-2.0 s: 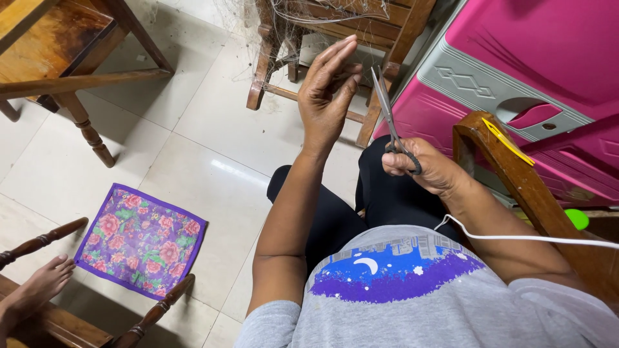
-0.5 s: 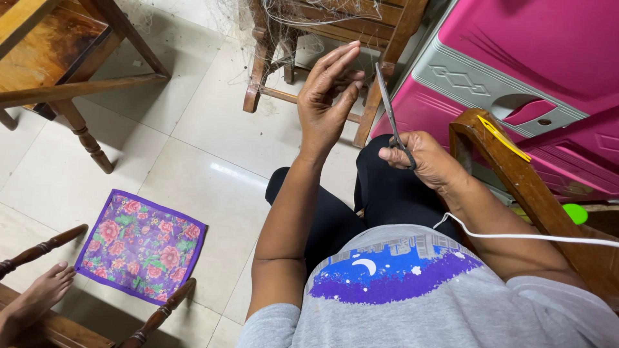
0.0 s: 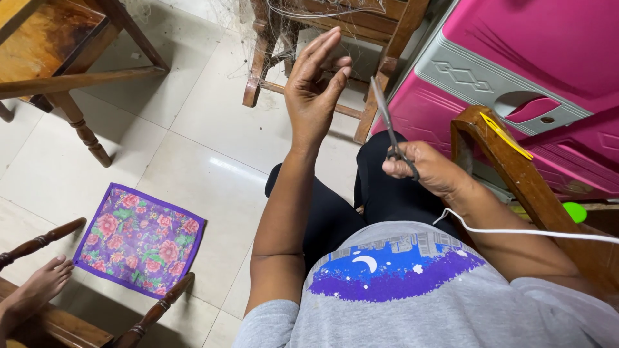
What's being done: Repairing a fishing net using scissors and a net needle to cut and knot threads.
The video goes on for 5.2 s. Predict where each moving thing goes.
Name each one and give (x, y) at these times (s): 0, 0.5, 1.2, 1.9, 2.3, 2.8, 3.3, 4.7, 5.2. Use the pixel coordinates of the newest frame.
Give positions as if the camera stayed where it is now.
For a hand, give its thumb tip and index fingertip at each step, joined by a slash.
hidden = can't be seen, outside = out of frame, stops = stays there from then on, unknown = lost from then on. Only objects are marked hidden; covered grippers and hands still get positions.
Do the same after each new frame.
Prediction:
translucent fishing net: (288, 19) (289, 20) (292, 19) (291, 13) (297, 9) stops
left hand: (349, 68)/(337, 36) (356, 71)/(346, 38) (364, 72)/(355, 40) (361, 72)/(352, 39) (360, 74)/(350, 39) (359, 71)/(347, 38) (362, 73)/(351, 39) stops
right hand: (386, 166)/(391, 160) (377, 160)/(394, 165) (379, 156)/(403, 156) (380, 155)/(405, 158) (381, 155)/(405, 158) (381, 157)/(396, 157) (380, 156)/(403, 156) (383, 153)/(402, 157) (385, 152)/(404, 158)

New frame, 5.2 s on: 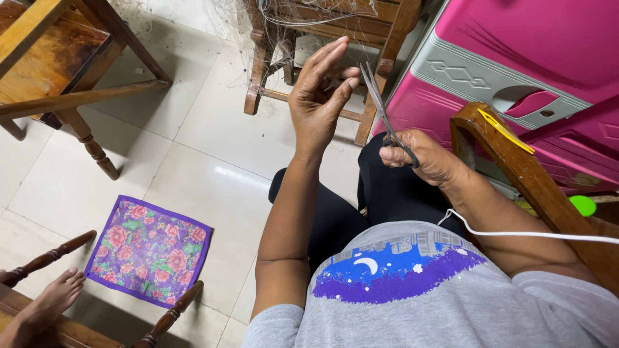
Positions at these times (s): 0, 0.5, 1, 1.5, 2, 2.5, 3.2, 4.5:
metal scissors with black handles: (385, 119) (386, 118) (385, 115) (387, 116) (393, 113) (403, 118) (400, 116) (377, 131)
left hand: (355, 80)/(343, 46) (358, 81)/(347, 48) (357, 81)/(345, 48) (353, 82)/(341, 48) (350, 79)/(336, 47) (346, 81)/(330, 49) (350, 87)/(336, 57) (346, 77)/(329, 42)
right hand: (382, 153)/(401, 158) (381, 151)/(402, 156) (380, 151)/(405, 154) (382, 151)/(404, 155) (388, 148)/(398, 159) (398, 154)/(406, 167) (395, 153)/(398, 161) (382, 170)/(397, 176)

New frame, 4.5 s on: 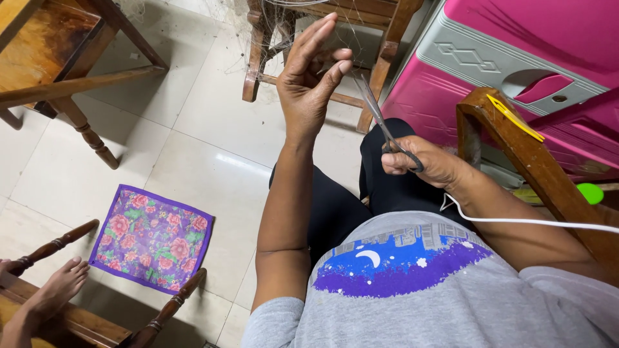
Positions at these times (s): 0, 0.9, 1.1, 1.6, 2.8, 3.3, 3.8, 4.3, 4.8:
translucent fishing net: (281, 15) (284, 16) (284, 15) (284, 14) (284, 13) (287, 13) (277, 26) stops
left hand: (347, 64)/(329, 25) (359, 70)/(347, 31) (359, 70)/(347, 31) (356, 69)/(344, 31) (352, 67)/(336, 28) (350, 66)/(334, 27) (340, 61)/(319, 25) (347, 63)/(327, 27) (346, 64)/(328, 27)
right hand: (385, 161)/(400, 167) (381, 153)/(404, 153) (381, 153)/(404, 153) (383, 149)/(411, 151) (382, 155)/(405, 156) (384, 153)/(410, 157) (385, 169)/(400, 170) (378, 158)/(402, 161) (378, 158)/(403, 162)

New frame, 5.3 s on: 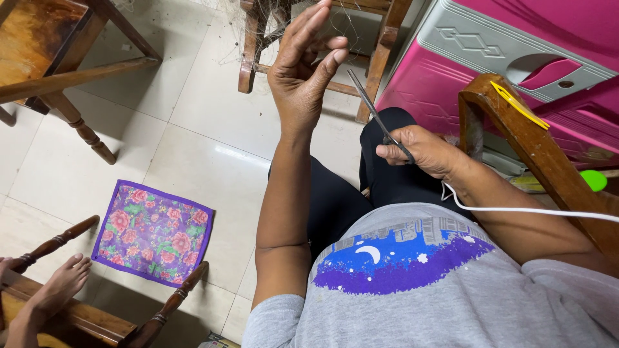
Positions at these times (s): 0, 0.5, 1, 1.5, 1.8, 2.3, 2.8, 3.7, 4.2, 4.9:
metal scissors with black handles: (377, 118) (377, 117) (376, 117) (375, 114) (376, 113) (378, 114) (379, 115) (379, 114) (380, 112) (378, 131)
translucent fishing net: (274, 11) (274, 10) (274, 10) (272, 9) (272, 9) (273, 9) (272, 9) (272, 10) (273, 10) (256, 38)
left hand: (344, 51)/(323, 13) (344, 53)/(323, 13) (344, 52)/(323, 13) (342, 52)/(321, 13) (343, 52)/(322, 12) (343, 52)/(322, 12) (341, 52)/(320, 13) (341, 52)/(320, 13) (340, 52)/(319, 12) (333, 50)/(306, 19)

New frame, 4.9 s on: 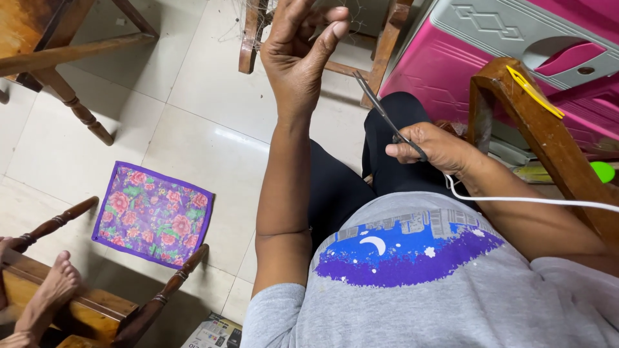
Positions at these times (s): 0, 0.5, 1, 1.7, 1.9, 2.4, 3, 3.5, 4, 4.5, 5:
metal scissors with black handles: (386, 118) (386, 115) (384, 109) (388, 109) (388, 105) (403, 105) (393, 95) stops
translucent fishing net: (259, 14) (258, 11) (259, 10) (259, 5) (258, 7) (344, 22) (342, 29) (351, 25) stops
left hand: (343, 28)/outside (342, 28)/outside (347, 29)/outside (343, 27)/outside (341, 27)/outside (335, 23)/(323, 10) (337, 24)/(318, 9) (340, 25)/(323, 10) (345, 25)/(333, 12) stops
right hand: (388, 151)/(415, 148) (386, 147)/(415, 145) (384, 141)/(414, 141) (384, 140)/(418, 142) (385, 136)/(421, 138) (405, 128)/(436, 124) (401, 120)/(433, 104) (400, 114)/(432, 100) (402, 113)/(433, 100) (405, 113)/(437, 101) (402, 119)/(436, 97)

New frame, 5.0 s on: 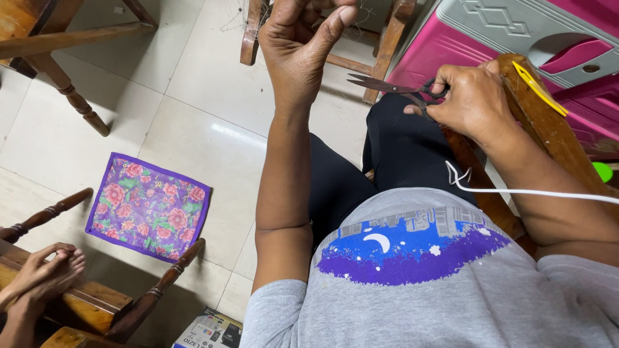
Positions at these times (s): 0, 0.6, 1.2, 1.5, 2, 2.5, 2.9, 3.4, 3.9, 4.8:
metal scissors with black handles: (396, 89) (394, 84) (392, 83) (391, 84) (394, 84) (388, 83) (387, 84) (392, 84) (469, 140) hidden
translucent fishing net: (364, 15) (365, 17) (368, 17) (368, 16) (364, 15) (371, 18) (369, 17) (367, 14) (284, 3) outside
left hand: (353, 15)/(340, 1) (356, 17)/(343, 1) (359, 17)/(345, 0) (358, 17)/(345, 2) (352, 14)/(340, 2) (361, 18)/outside (358, 17)/(346, 1) (354, 15)/outside (368, 15)/outside (360, 15)/outside
right hand: (405, 115)/(439, 94) (403, 112)/(439, 92) (406, 108)/(438, 91) (416, 104)/(440, 92) (411, 105)/(438, 87) (410, 103)/(434, 87) (413, 101)/(435, 86) (432, 96)/(439, 86) (456, 158)/(482, 165) (478, 245)/(495, 255)

